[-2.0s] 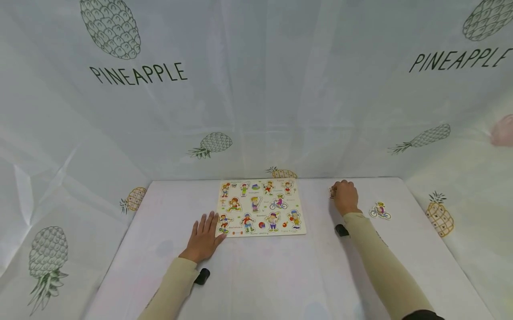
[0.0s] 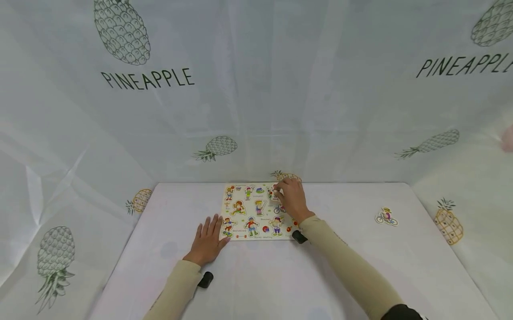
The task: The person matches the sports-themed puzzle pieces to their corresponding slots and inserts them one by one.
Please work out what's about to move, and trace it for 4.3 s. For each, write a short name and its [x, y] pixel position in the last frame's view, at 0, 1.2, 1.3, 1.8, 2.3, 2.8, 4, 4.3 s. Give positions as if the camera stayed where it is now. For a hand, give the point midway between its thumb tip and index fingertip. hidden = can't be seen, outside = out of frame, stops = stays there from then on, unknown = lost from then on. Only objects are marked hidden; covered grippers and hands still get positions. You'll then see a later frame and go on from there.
small standing athlete puzzle piece: [276, 194] [249, 192] stops
right hand: [276, 194] [248, 194] [248, 194] [247, 193] [268, 191] [319, 197] [388, 218] [392, 219]

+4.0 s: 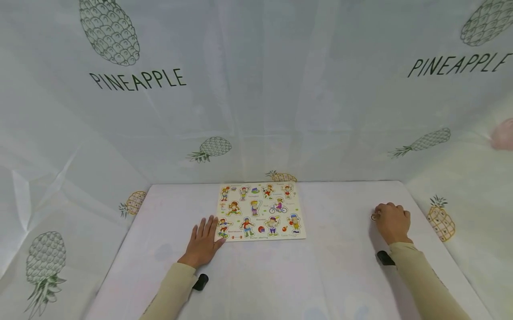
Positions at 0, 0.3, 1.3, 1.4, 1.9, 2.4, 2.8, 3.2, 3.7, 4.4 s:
cyclist puzzle piece: [378, 215] [379, 213] [323, 204] [317, 204] [290, 204] [277, 206] stops
right hand: [382, 216] [386, 217] [328, 207] [321, 206] [292, 207] [279, 208] [277, 208] [281, 210] [302, 209] [336, 216]

